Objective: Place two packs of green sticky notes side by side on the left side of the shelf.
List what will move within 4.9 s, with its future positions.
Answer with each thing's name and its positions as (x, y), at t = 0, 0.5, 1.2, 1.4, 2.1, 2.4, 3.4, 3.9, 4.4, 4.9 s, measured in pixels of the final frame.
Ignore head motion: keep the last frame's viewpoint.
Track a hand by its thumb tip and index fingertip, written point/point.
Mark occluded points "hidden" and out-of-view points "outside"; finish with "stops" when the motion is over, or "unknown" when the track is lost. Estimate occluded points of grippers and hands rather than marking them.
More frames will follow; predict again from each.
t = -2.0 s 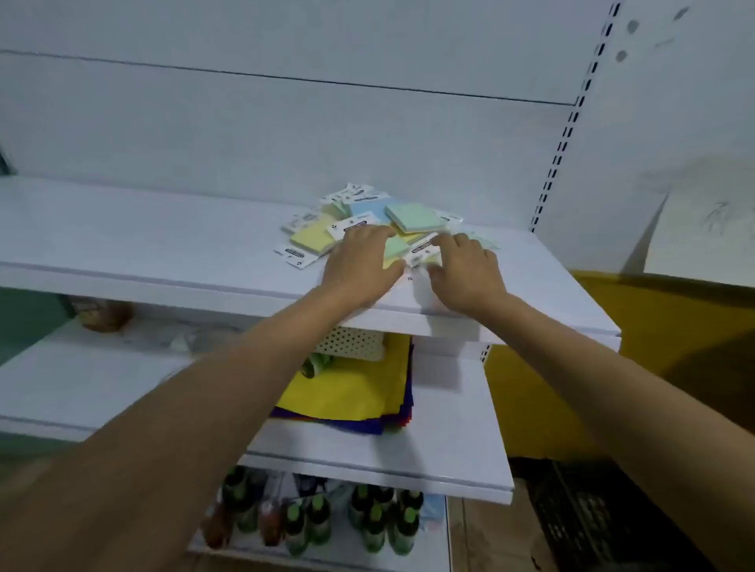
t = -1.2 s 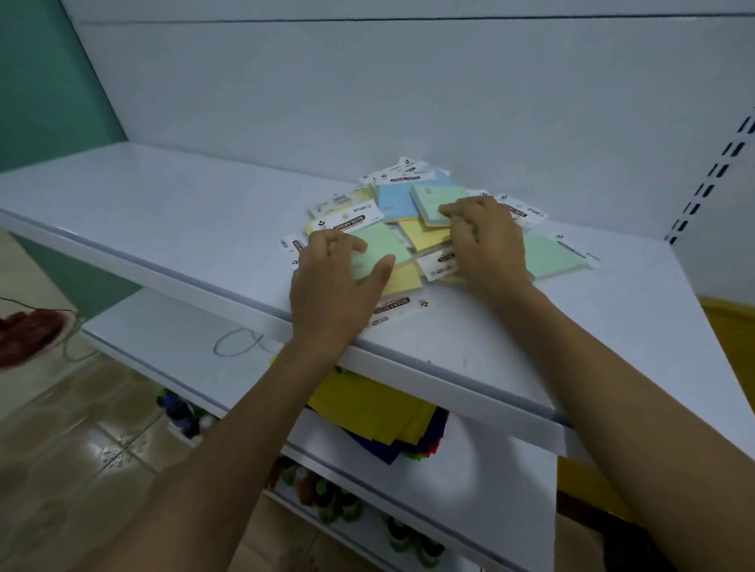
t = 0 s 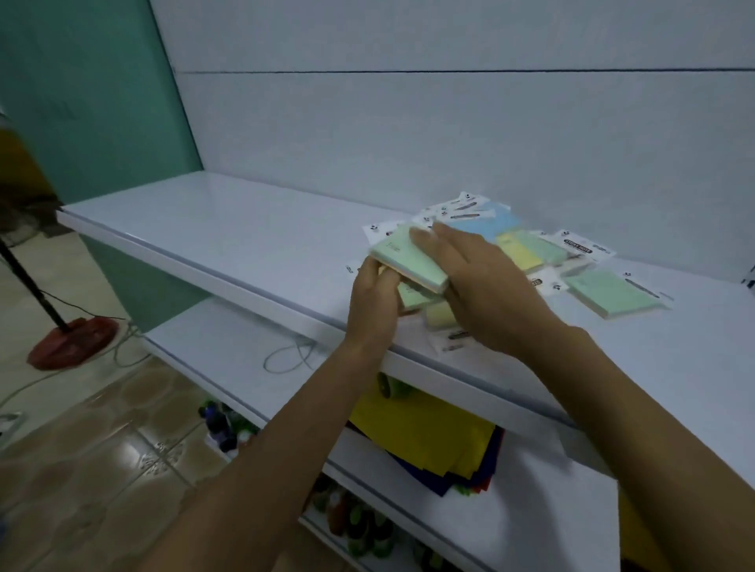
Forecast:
green sticky note pack: (415, 296) (143, 272) (95, 198) (145, 184) (234, 180) (237, 158) (251, 140) hidden hidden hidden
green sticky note pack: (413, 256) (94, 239) outside (38, 180) (200, 148) (202, 144) (248, 168) (251, 166) (255, 166) (240, 161)
left hand: (397, 256)/(408, 249) (71, 249)/(85, 233) outside (26, 175)/(33, 175) (194, 148)/(197, 142) (193, 137)/(194, 134) (236, 164)/(233, 155) (237, 171)/(234, 157) (241, 172)/(237, 158) (222, 172)/(222, 152)
right hand: (448, 272)/(422, 225) (126, 276)/(191, 218) (95, 209)/(108, 199) (144, 190)/(157, 170) (236, 181)/(248, 179) (239, 159)/(244, 158) (249, 170)/(250, 159) (241, 169)/(254, 160) (240, 175)/(254, 162) (227, 187)/(254, 174)

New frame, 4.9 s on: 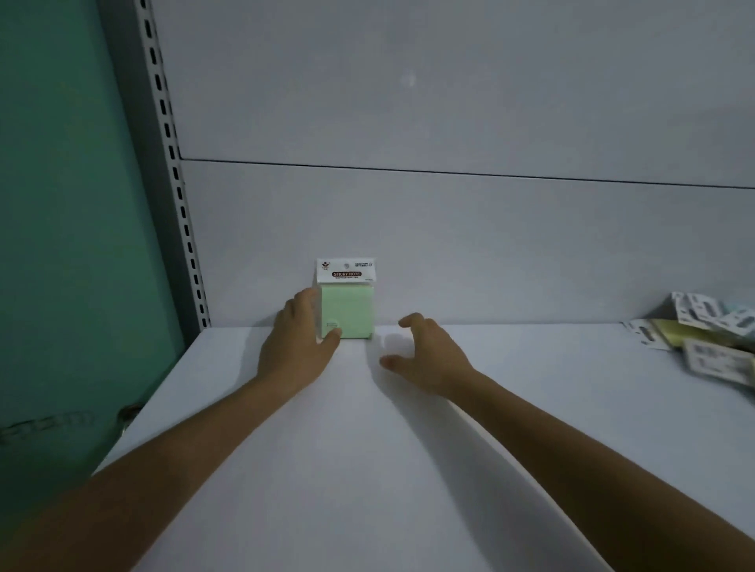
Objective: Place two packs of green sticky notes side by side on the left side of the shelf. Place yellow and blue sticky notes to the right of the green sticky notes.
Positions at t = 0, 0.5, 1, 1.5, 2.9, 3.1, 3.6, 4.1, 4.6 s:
left hand: (339, 329)/(312, 293) outside outside outside outside outside outside outside outside
right hand: (380, 355)/(402, 320) outside outside outside outside outside outside outside outside

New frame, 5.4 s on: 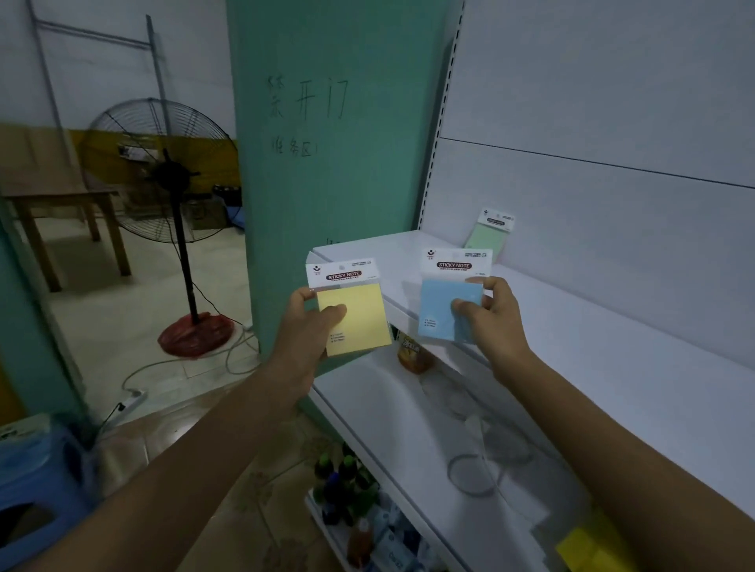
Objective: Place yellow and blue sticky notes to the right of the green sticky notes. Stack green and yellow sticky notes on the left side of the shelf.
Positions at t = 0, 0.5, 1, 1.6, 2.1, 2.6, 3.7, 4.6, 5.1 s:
yellow sticky note pack: (352, 311) (440, 261) (534, 275) (551, 270) (555, 266) stops
blue sticky note pack: (452, 302) (524, 267) (616, 292) (613, 296) (614, 285) (619, 286) stops
left hand: (342, 304)/(328, 287) (430, 247)/(429, 238) (528, 265)/(525, 262) (545, 265)/(542, 262) (545, 273)/(547, 258) (542, 272)/(531, 260) (543, 269)/(529, 254) (634, 342)/(678, 313) outside
right hand: (459, 297)/(470, 287) (526, 268)/(538, 260) (617, 296)/(628, 292) (618, 299)/(636, 304) (624, 290)/(645, 291) (617, 296)/(653, 294) (621, 296)/(653, 298) (673, 348)/(697, 346) outside

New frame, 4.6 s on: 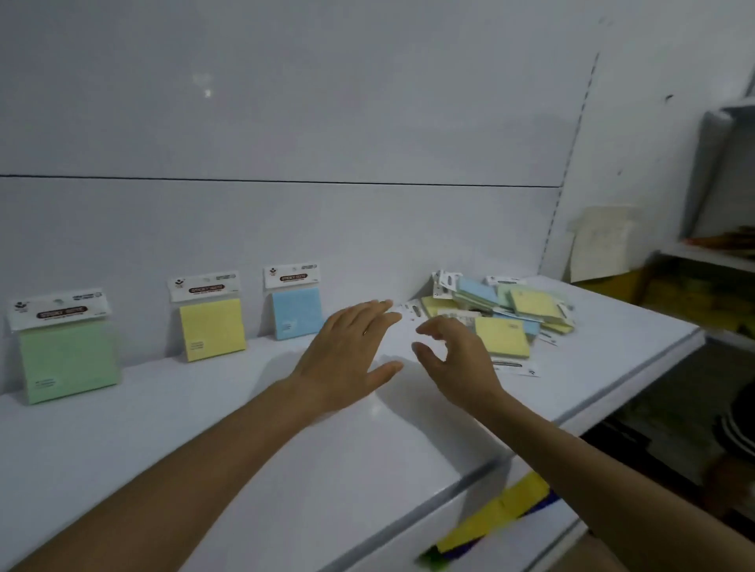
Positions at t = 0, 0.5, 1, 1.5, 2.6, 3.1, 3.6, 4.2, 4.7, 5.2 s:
green sticky note pack: (507, 291) (507, 291) (507, 291) (507, 291) (513, 287) (545, 288) (554, 269) (545, 284) (559, 293) (583, 516)
yellow sticky note pack: (534, 303) (534, 303) (534, 303) (534, 303) (540, 313) (579, 301) (578, 285) (581, 293) (600, 282) (628, 428)
left hand: (402, 360)/(399, 312) (657, 455)/(631, 380) (668, 470)/(640, 401) (548, 325)/(526, 300) (561, 304)/(515, 304) (570, 297)/(544, 278) (562, 294)/(556, 283) (559, 295)/(546, 288) (581, 298)/(549, 292) (602, 495)/(533, 466)
right hand: (414, 341)/(418, 327) (672, 413)/(667, 390) (712, 438)/(691, 409) (599, 332)/(592, 332) (511, 291)/(505, 271) (547, 272)/(540, 260) (568, 287)/(548, 263) (569, 298)/(564, 286) (605, 279)/(545, 265) (582, 414)/(549, 410)

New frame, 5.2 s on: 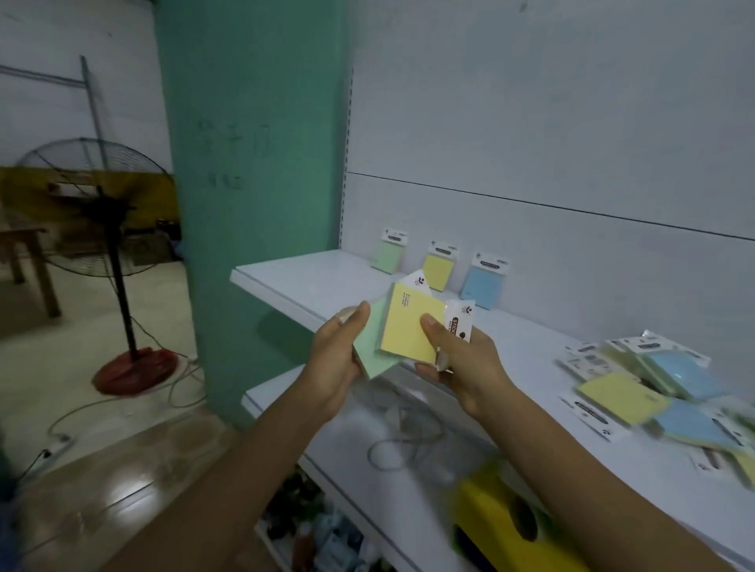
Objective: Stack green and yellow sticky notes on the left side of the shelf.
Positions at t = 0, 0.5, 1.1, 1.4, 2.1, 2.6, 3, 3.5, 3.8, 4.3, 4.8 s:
green sticky note pack: (375, 336) (245, 319) (284, 260) (328, 253) (381, 255) (381, 251) (386, 254) (389, 257) (389, 256) stops
yellow sticky note pack: (418, 324) (306, 314) (343, 251) (384, 253) (432, 277) (431, 266) (437, 270) (439, 271) (441, 272) (433, 268) (431, 267)
left hand: (366, 306)/(380, 308) (233, 328)/(239, 315) (281, 262)/(285, 252) (326, 255)/(330, 247) (375, 260)/(379, 254) (379, 252)/(375, 242) (381, 252)/(378, 254) (384, 255)/(377, 259) (382, 254)/(376, 260) (378, 256)/(372, 245) (403, 286)/(414, 254)
right hand: (422, 319)/(424, 319) (303, 329)/(307, 318) (342, 255)/(351, 246) (383, 251)/(390, 243) (428, 282)/(435, 272) (430, 271)/(431, 264) (423, 278)/(443, 272) (425, 277)/(446, 275) (427, 279)/(447, 277) (422, 282)/(434, 283) (408, 309)/(430, 298)

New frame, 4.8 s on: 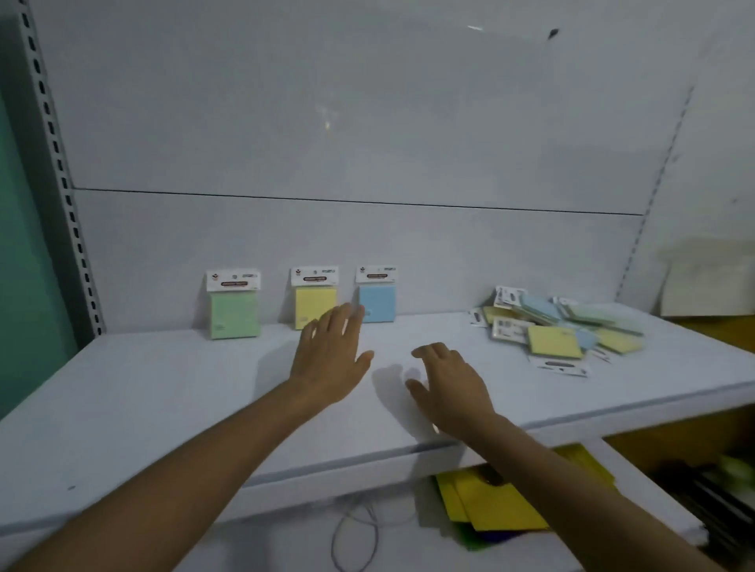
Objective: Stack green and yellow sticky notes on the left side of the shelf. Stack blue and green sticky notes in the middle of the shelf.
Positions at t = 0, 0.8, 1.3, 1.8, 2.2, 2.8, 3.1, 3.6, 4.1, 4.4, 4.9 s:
blue sticky note pack: (585, 339) (585, 339) (585, 339) (599, 344) (587, 339) (604, 307) (607, 301) (652, 311) (587, 398) (489, 519) hidden
green sticky note pack: (586, 314) (586, 314) (586, 314) (586, 314) (581, 315) (625, 294) (631, 305) (645, 290) (590, 322) (542, 407) (412, 502)
left hand: (373, 344)/(359, 297) (722, 527)/(725, 463) (608, 349)/(583, 327) (611, 351)/(598, 329) (608, 351)/(582, 325) (612, 300)/(611, 305) (620, 304)/(622, 301) (674, 288)/(655, 291) (621, 384)/(590, 375) (551, 509)/(483, 467) (469, 510)/(405, 461)
right hand: (404, 370)/(411, 342) (744, 516)/(734, 457) (675, 361)/(674, 346) (627, 287)/(625, 281) (599, 324)/(588, 309) (656, 301)/(624, 291) (656, 315)/(637, 287) (685, 301)/(642, 297) (633, 340)/(588, 329) (574, 433)/(560, 417) (454, 520)/(409, 455)

